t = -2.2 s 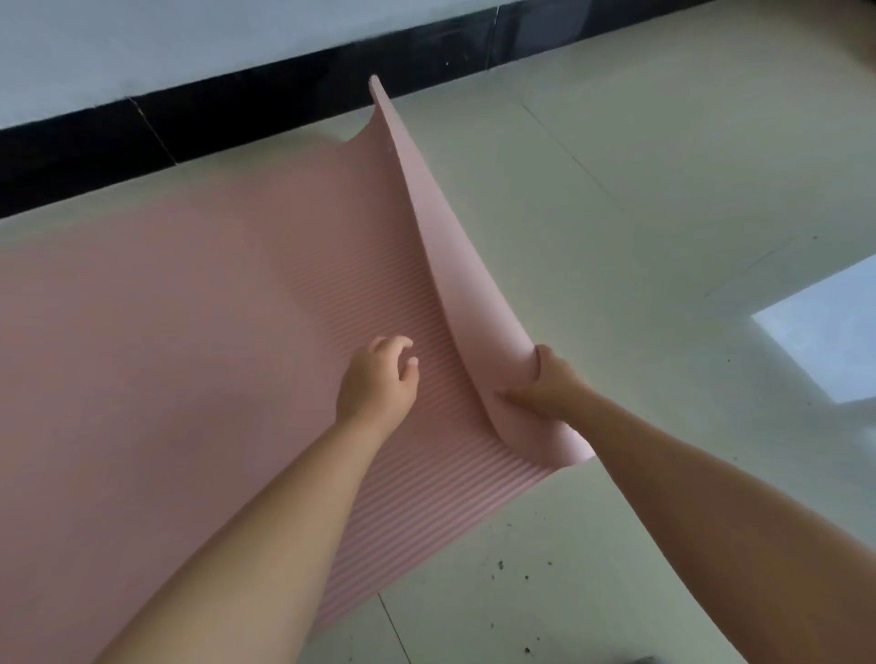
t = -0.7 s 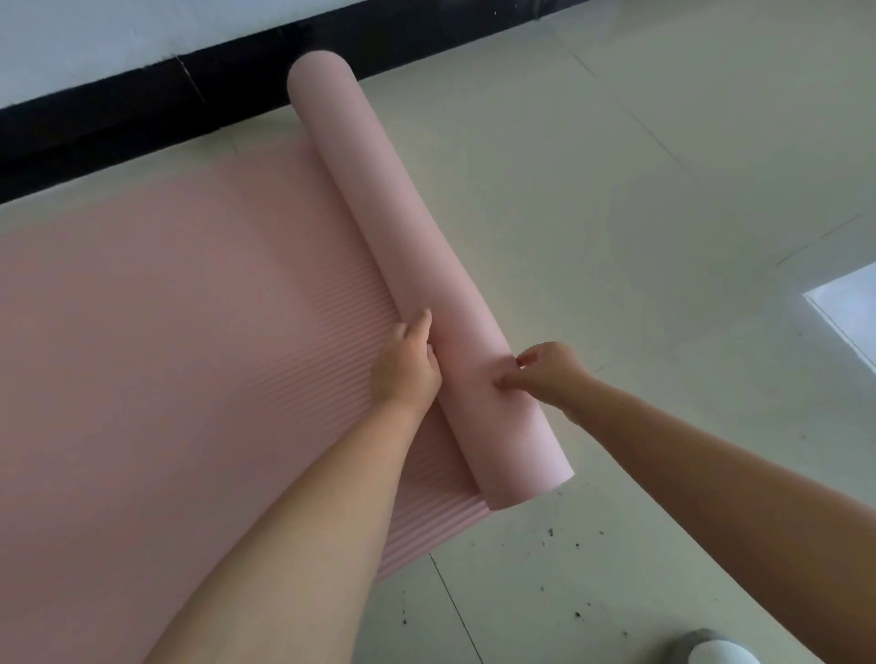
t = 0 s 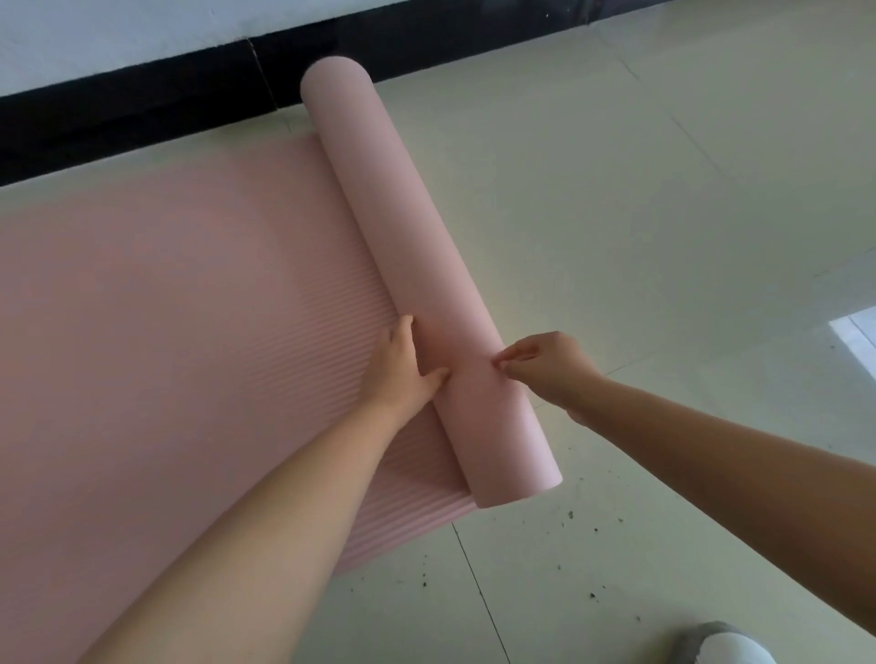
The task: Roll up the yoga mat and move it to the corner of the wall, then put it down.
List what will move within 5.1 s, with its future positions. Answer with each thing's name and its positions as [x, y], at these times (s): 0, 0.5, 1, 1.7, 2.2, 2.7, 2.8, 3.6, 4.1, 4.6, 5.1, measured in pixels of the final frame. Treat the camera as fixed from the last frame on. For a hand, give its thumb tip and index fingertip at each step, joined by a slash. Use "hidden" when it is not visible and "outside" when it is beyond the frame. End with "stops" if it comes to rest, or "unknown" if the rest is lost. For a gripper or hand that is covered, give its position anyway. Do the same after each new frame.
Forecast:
pink yoga mat: [287, 322] [262, 350] [183, 369] [152, 352] [60, 358] outside outside outside outside outside outside
left hand: [443, 369]/[410, 319] [430, 391]/[392, 350] [328, 405]/[368, 359] [345, 389]/[375, 346] [222, 419]/[271, 397] [121, 465]/[176, 452] [130, 473]/[177, 442] [187, 532]/[163, 439] [163, 530]/[140, 448] outside/[79, 492] outside/[2, 542]
right hand: [503, 362]/[489, 359] [472, 399]/[476, 365] [444, 439]/[418, 413] [380, 470]/[389, 436] [256, 538]/[319, 494] [213, 559]/[263, 532] [198, 598]/[269, 528] [200, 646]/[255, 523] [194, 607]/[222, 540] [157, 628]/[191, 567] outside

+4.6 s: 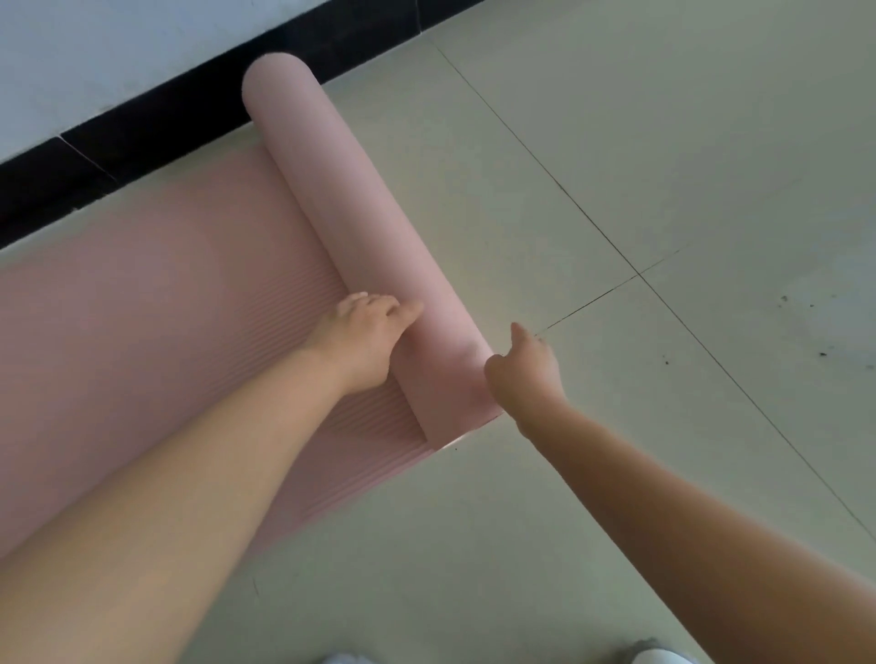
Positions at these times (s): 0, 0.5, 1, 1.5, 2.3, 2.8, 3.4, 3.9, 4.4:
pink yoga mat: [267, 281] [198, 341] [153, 372] [74, 383] outside outside outside outside outside
left hand: [372, 333]/[414, 287] [341, 354]/[371, 326] [305, 364]/[333, 343] [250, 401]/[259, 375] [172, 440]/[174, 420] [102, 465]/[114, 445] [1, 554]/[14, 514] outside/[5, 526] outside
right hand: [507, 362]/[499, 340] [433, 417]/[428, 414] [394, 415]/[386, 423] [283, 463]/[306, 440] [219, 491]/[219, 498] [174, 535]/[158, 527] [97, 601]/[88, 589] [55, 609]/[81, 584] outside/[20, 631]

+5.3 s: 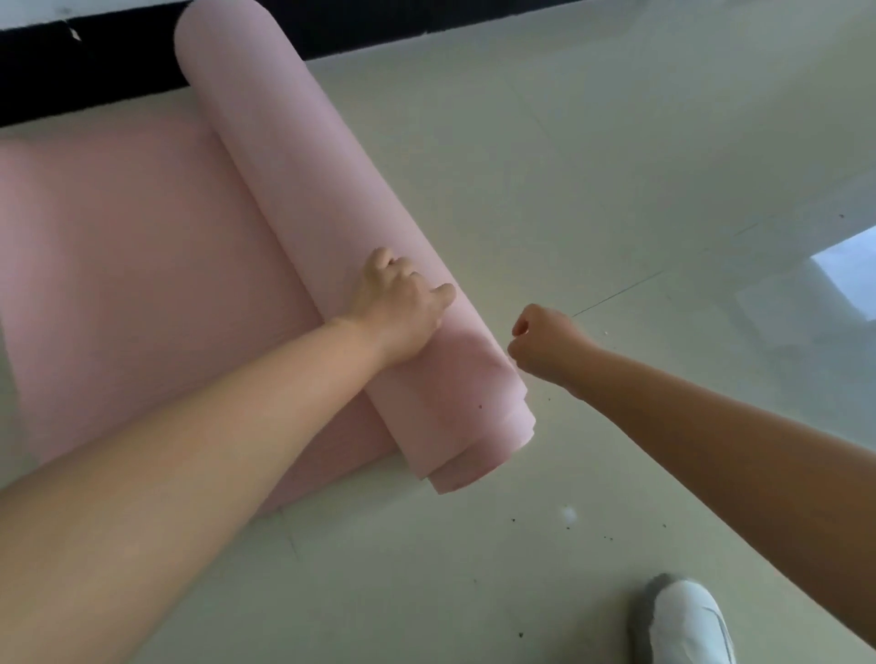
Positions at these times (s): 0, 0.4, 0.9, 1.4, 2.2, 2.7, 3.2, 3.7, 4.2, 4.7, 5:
pink yoga mat: [287, 246] [264, 281] [167, 360] [114, 390] [159, 372] [176, 350] [190, 348] outside outside hidden outside
left hand: [436, 308]/[436, 291] [337, 357]/[296, 375] [220, 422]/[134, 406] [40, 458]/[3, 467] [67, 348]/[64, 386] [76, 300]/[47, 319] [19, 256]/[66, 295] outside unknown
right hand: [526, 346]/[515, 343] [405, 370]/[417, 373] [287, 392]/[275, 371] [159, 430]/[209, 390] [238, 405]/[226, 312] [175, 240]/[205, 254] [201, 230]/[219, 235] outside outside unknown

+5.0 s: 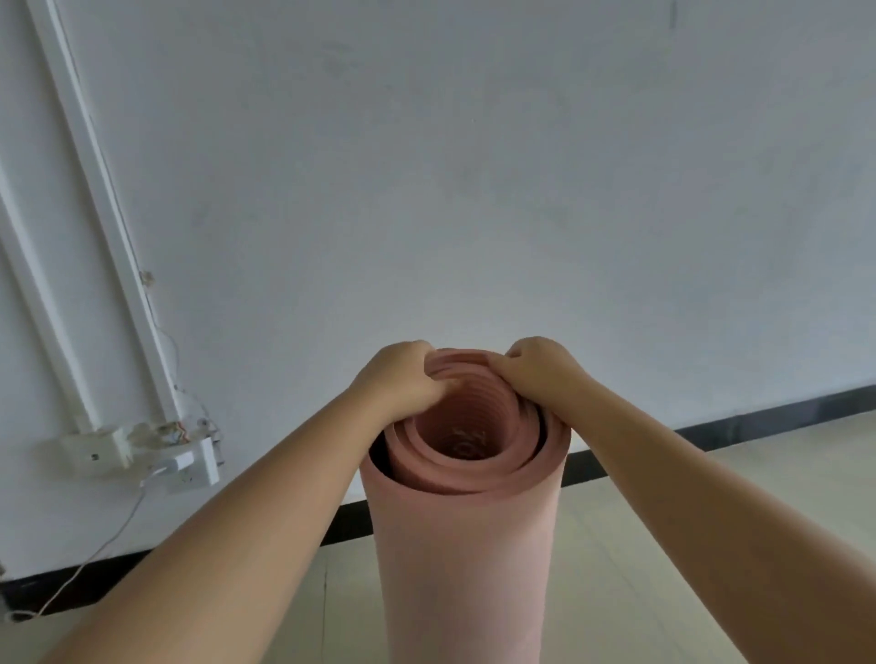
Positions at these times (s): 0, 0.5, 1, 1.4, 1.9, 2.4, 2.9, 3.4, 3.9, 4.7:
pink yoga mat: [468, 513] [459, 508] [470, 477] [507, 520] [539, 520] [500, 525] [653, 579] outside outside outside
left hand: [459, 378]/[442, 377] [436, 389]/[433, 371] [434, 416]/[445, 380] [458, 454]/[463, 416] [464, 470]/[469, 428] [459, 448]/[415, 447] [577, 470]/[541, 452] outside outside outside
right hand: [484, 350]/[503, 381] [471, 398]/[479, 393] [537, 360]/[542, 407] [568, 405]/[568, 437] [543, 372]/[523, 395] [530, 455]/[544, 415] [745, 522]/[699, 456] outside outside outside

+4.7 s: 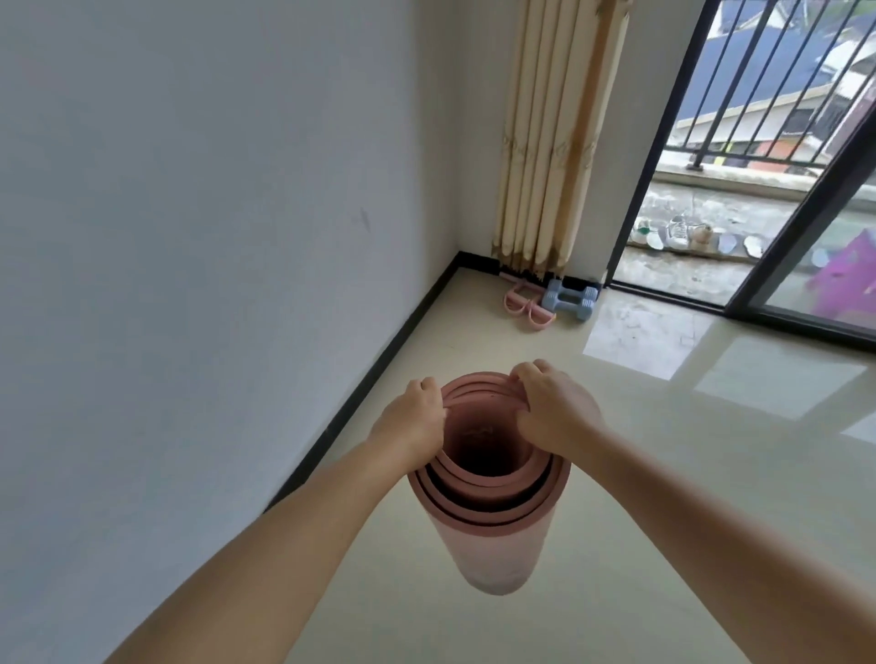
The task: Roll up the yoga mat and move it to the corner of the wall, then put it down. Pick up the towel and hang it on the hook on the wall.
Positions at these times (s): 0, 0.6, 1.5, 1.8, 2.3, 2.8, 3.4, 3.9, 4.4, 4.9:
pink yoga mat: [489, 472] [519, 230] [496, 179] [485, 188] [476, 189] [481, 190] [482, 192] [478, 186] [445, 276] [445, 276]
left hand: [445, 400]/[433, 397] [495, 198]/[489, 199] [480, 175]/[475, 174] [471, 183]/[465, 183] [467, 180]/[455, 180] [467, 189]/[463, 191] [472, 187]/[459, 190] [475, 191]/[463, 192] [480, 212]/[467, 215] [556, 329]/[541, 343]
right hand: [521, 402]/[509, 373] [538, 205]/[532, 194] [502, 168]/[494, 162] [491, 182]/[485, 175] [480, 182]/[477, 172] [485, 185]/[477, 178] [486, 186]/[485, 176] [488, 184]/[481, 178] [484, 196]/[475, 200] [530, 305]/[512, 313]

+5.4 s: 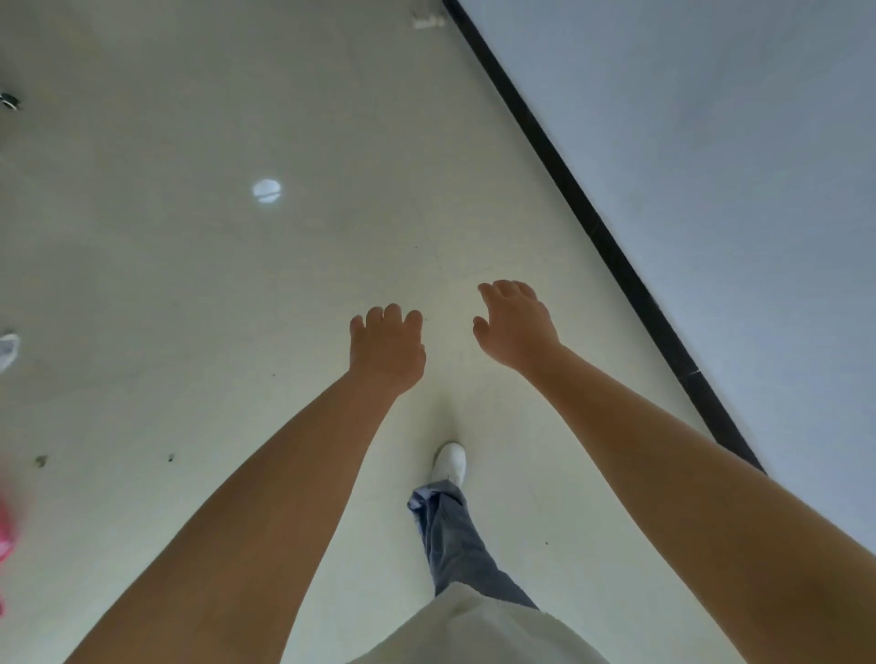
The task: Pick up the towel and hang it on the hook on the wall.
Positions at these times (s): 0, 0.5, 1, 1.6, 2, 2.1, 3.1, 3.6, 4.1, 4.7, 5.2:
white towel with orange pattern: [427, 19] [427, 19] [427, 19] [427, 19] [427, 19] [427, 19] [427, 19] [427, 19] [428, 15] outside outside
left hand: [418, 338]/[408, 314] [310, 160]/[299, 153] [260, 14]/[254, 16] outside outside outside outside outside [390, 2]/[392, 7] outside outside
right hand: [479, 315]/[484, 287] [365, 155]/[373, 146] [298, 10]/[311, 7] outside outside outside outside outside [418, 17]/[419, 22] outside outside

